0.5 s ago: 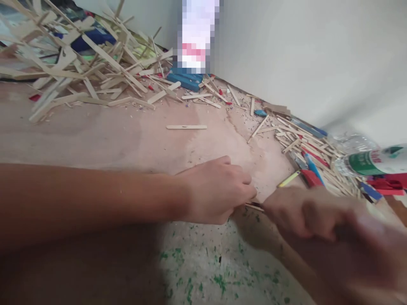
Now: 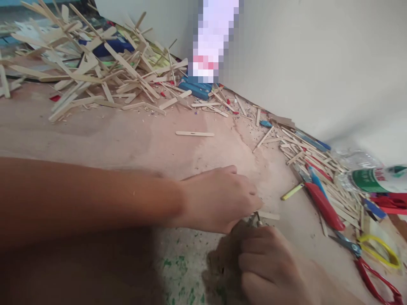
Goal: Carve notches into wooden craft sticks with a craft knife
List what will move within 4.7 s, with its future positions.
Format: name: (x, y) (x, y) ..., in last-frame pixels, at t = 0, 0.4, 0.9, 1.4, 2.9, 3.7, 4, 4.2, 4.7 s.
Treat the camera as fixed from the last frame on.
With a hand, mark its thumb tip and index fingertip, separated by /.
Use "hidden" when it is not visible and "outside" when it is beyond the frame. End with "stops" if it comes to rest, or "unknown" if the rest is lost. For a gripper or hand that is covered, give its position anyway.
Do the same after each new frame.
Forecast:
craft knife with dark handle: (258, 227) (293, 233) (311, 236) (324, 214) (325, 212) (317, 245) (328, 211) (330, 216) (337, 233)
notched wooden craft stick: (262, 214) (259, 211) (255, 215) (258, 214) (259, 213) (251, 215) (259, 213) (254, 217) (257, 222)
right hand: (249, 295)/outside (329, 267)/(308, 285) (349, 223)/(334, 247) (367, 191)/(345, 230) (360, 211)/(336, 243) (361, 210)/(342, 237) (370, 197)/(337, 233) unknown

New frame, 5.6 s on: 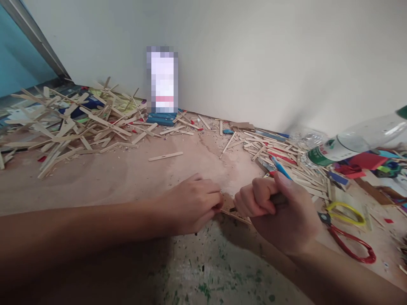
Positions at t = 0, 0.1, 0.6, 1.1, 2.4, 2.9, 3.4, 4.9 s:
craft knife with dark handle: (262, 202) (259, 203) (257, 201) (257, 202) (254, 202) (252, 203) (257, 198) (251, 202)
right hand: (278, 166)/(280, 212) (275, 167)/(278, 213) (273, 166)/(277, 211) (270, 168)/(273, 211) (273, 165)/(272, 211) (259, 173)/(269, 213) (267, 165)/(275, 206) (264, 165)/(269, 210)

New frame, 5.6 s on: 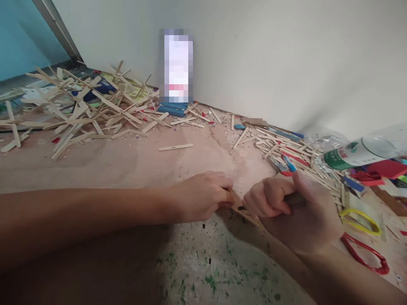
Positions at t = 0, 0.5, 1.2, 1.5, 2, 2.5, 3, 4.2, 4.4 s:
craft knife with dark handle: (275, 202) (272, 202) (269, 198) (282, 188) (284, 184) (290, 187) (272, 196) (271, 209) (267, 209)
notched wooden craft stick: (240, 213) (240, 212) (238, 212) (238, 219) (238, 219) (236, 209) stops
left hand: (226, 202)/(227, 211) (227, 202)/(228, 211) (227, 203)/(226, 210) (228, 210)/(227, 217) (229, 208)/(231, 218) (230, 204)/(222, 211) (229, 207)/(220, 212) (225, 209)/(222, 213) (226, 210)/(220, 213)
right hand: (303, 165)/(292, 214) (290, 168)/(289, 213) (293, 161)/(289, 206) (297, 153)/(290, 196) (292, 151)/(291, 193) (297, 151)/(301, 201) (274, 158)/(292, 209) (291, 177)/(287, 220) (282, 178)/(284, 219)

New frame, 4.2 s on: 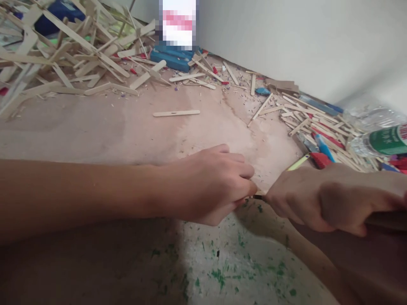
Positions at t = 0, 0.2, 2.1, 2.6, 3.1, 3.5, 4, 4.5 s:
craft knife with dark handle: (340, 216) (335, 216) hidden hidden (342, 167) (327, 178) (342, 169) (337, 174)
left hand: (241, 198)/(237, 202) (241, 198)/(234, 202) (245, 204)/(232, 195) (242, 201)/(231, 192) (246, 203)/(232, 192) (243, 201)/(233, 192) (245, 198)/(235, 189) (255, 202)/(238, 194)

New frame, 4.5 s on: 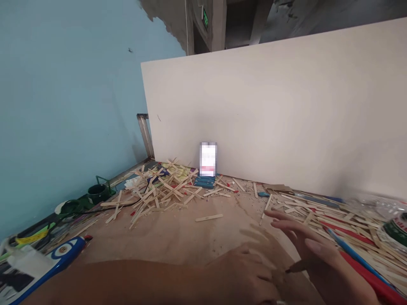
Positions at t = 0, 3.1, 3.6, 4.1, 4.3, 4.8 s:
craft knife with dark handle: (300, 266) hidden (302, 257) (308, 260) (309, 263) (312, 263)
left hand: outside/(264, 303) (204, 163)/(202, 157) (206, 167)/(205, 154) (208, 172)/(204, 145) (210, 169)/(207, 153) (203, 166)/(201, 140)

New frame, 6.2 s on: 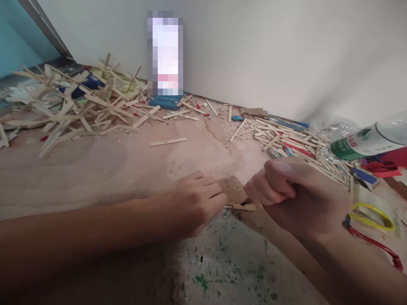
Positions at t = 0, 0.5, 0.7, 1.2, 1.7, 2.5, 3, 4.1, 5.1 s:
craft knife with dark handle: (270, 192) (261, 193) (277, 189) (260, 198) (259, 196) (256, 201) (250, 196) (259, 198) (265, 200)
notched wooden craft stick: (234, 206) (231, 205) (231, 204) (229, 202) (229, 202) (224, 202) (221, 201) (221, 198) (220, 202)
right hand: (272, 158)/(300, 202) (272, 147)/(293, 196) (281, 143)/(302, 203) (255, 164)/(278, 208) (264, 166)/(282, 212) (261, 175)/(280, 224) (261, 148)/(276, 214) (280, 156)/(279, 217) (267, 169)/(282, 220)

